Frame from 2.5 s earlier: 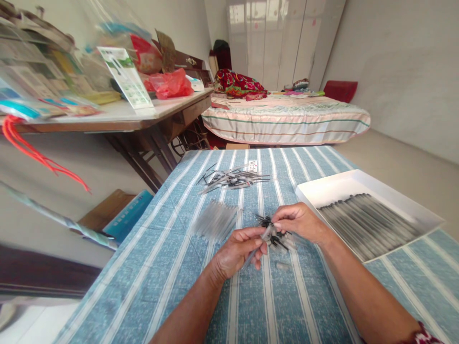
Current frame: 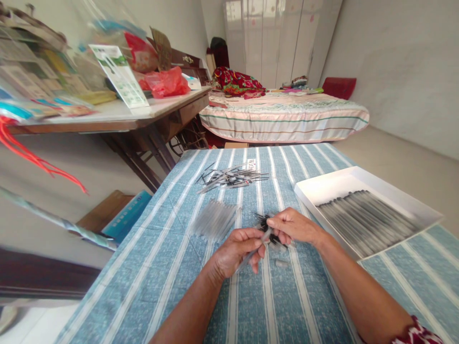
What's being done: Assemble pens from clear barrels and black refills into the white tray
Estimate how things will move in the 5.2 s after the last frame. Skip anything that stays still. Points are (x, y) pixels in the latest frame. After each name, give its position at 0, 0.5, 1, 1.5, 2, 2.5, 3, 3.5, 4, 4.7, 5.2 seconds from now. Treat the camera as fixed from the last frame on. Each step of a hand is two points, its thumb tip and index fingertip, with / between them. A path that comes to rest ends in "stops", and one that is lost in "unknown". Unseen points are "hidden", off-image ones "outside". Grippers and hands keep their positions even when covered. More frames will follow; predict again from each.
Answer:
clear pen barrel: (255, 248) (255, 248) (255, 248) (255, 247) (257, 246) (250, 246) (245, 243) (246, 246) (246, 250) (246, 253) (242, 221)
left hand: (262, 242)/(269, 241) (263, 243)/(268, 240) (262, 241)/(266, 239) (267, 243)/(268, 240) (270, 242)/(266, 245) (258, 229)/(255, 238) (254, 229)/(249, 238) (257, 233)/(253, 241) (259, 237)/(258, 246) (261, 242)/(261, 249) (242, 218)/(242, 217)
right hand: (268, 224)/(276, 236) (268, 223)/(277, 235) (268, 225)/(275, 233) (267, 223)/(278, 233) (267, 221)/(280, 231) (281, 210)/(288, 215) (276, 215)/(276, 218) (274, 221)/(275, 221) (277, 224)/(277, 224) (277, 229)/(274, 225) (273, 223)/(273, 223)

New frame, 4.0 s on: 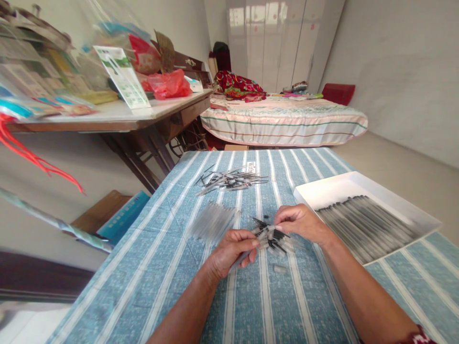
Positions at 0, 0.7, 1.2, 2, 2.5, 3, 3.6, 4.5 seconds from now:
clear pen barrel: (245, 254) (245, 257) (241, 225) (232, 219) (233, 221) (235, 220) (294, 191) (383, 213)
small clear pen cap: (274, 227) (274, 230) (268, 226) (254, 226) (255, 227) (256, 225) hidden hidden
left hand: (258, 242)/(257, 250) (260, 246)/(260, 254) (241, 221)/(242, 220) (234, 219)/(228, 216) (238, 220)/(234, 219) (241, 220)/(237, 219) (253, 228)/(249, 224) (241, 227)/(240, 223)
right hand: (277, 228)/(277, 228) (277, 233)/(273, 229) (273, 227)/(272, 227) (256, 228)/(257, 229) (256, 228)/(258, 231) (258, 228)/(259, 233) (309, 200)/(306, 204) (400, 218)/(400, 222)

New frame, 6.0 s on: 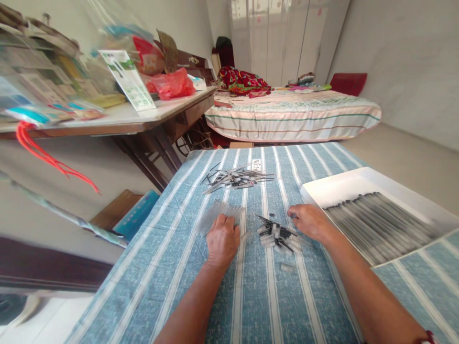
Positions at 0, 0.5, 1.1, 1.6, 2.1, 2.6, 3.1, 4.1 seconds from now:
clear pen barrel: hidden hidden hidden (247, 228) (246, 227) (248, 237) (252, 243) (255, 245)
black pen refill: hidden hidden hidden (302, 236) (299, 233) (304, 231) (285, 210) (272, 223)
left hand: (236, 226)/(234, 223) (235, 227)/(236, 230) (233, 234)/(238, 231) (250, 227)/(249, 225) (249, 229)/(250, 222) (253, 229)/(258, 228) (258, 237)/(260, 237) (261, 239)/(264, 242)
right hand: (297, 219)/(293, 221) (302, 224)/(294, 227) (310, 221)/(303, 225) (310, 229)/(305, 234) (308, 236)/(303, 239) (305, 240)/(305, 242) (280, 216)/(280, 214) (270, 224)/(268, 226)

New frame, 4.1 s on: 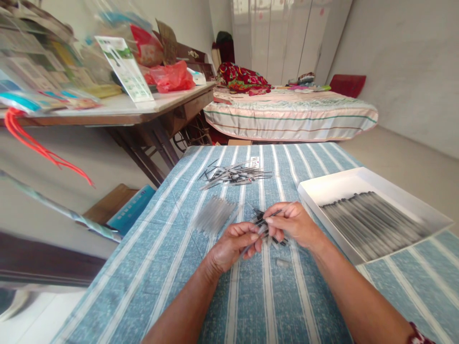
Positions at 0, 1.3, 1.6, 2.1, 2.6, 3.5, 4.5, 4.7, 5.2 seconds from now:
clear pen barrel: (252, 241) (241, 241) (242, 245) (246, 243) (244, 245) (244, 241) (244, 242) (246, 243) (249, 245)
left hand: (258, 235)/(261, 237) (245, 229)/(250, 228) (247, 231)/(256, 218) (251, 234)/(259, 219) (250, 231)/(258, 219) (251, 227)/(259, 221) (252, 230)/(260, 225) (253, 232)/(262, 226) (255, 235)/(264, 233)
right hand: (267, 220)/(265, 222) (277, 239)/(270, 246) (269, 230)/(273, 234) (265, 213)/(259, 214) (279, 215)/(280, 216) (260, 231)/(262, 233) (265, 218)/(263, 217) (264, 220)/(263, 220) (264, 222)/(263, 225)

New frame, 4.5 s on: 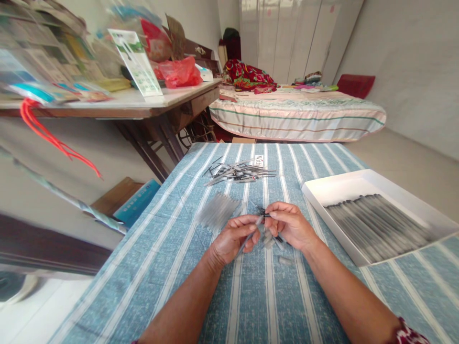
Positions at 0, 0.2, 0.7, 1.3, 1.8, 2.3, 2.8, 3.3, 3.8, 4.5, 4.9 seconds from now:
clear pen barrel: (248, 238) (250, 239) (252, 241) (252, 245) (252, 247) (252, 247) (251, 246) (252, 246) (256, 242) (258, 237) (250, 234)
left hand: (256, 227)/(264, 222) (258, 229)/(266, 223) (259, 232)/(268, 230) (260, 233)/(268, 237) (263, 238)/(267, 238) (262, 237)/(266, 236) (263, 237)/(265, 234) (264, 237)/(266, 235) (270, 237)/(267, 233) (271, 236)/(268, 243) (259, 228)/(257, 236)
right hand: (270, 215)/(267, 214) (269, 217)/(267, 217) (269, 219)/(267, 222) (271, 226)/(267, 226) (269, 223)/(276, 235) (267, 225)/(272, 232) (267, 219)/(276, 233) (267, 221)/(276, 232) (268, 219)/(275, 227) (270, 212)/(279, 223) (293, 202)/(297, 208)

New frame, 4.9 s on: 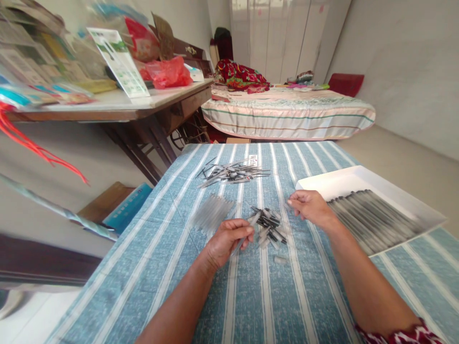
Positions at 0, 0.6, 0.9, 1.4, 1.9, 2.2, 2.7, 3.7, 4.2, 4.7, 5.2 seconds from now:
clear pen barrel: (244, 236) (241, 236) (236, 216) (227, 215) (228, 214) (229, 215) (229, 217) (345, 184) (383, 207) hidden hidden
small clear pen cap: hidden hidden (269, 218) (247, 241) (248, 230) (250, 225) (249, 224) hidden hidden hidden hidden
left hand: (253, 229)/(251, 237) (250, 227)/(249, 235) (239, 215)/(239, 222) (229, 210)/(226, 210) (233, 212)/(227, 211) (235, 212)/(230, 214) (236, 213)/(232, 216) (238, 211)/(235, 211) (227, 208)/(224, 207) (223, 214)/(224, 217) (230, 222)/(230, 223)
right hand: (287, 202)/(290, 207) (276, 214)/(280, 218) (269, 219)/(272, 221) (250, 244)/(254, 244) (250, 234)/(253, 235) (251, 228)/(252, 228) (251, 226)/(250, 234) (355, 191)/(350, 193) (402, 214)/(401, 218) (404, 214)/(406, 221) (280, 229)/(282, 233)

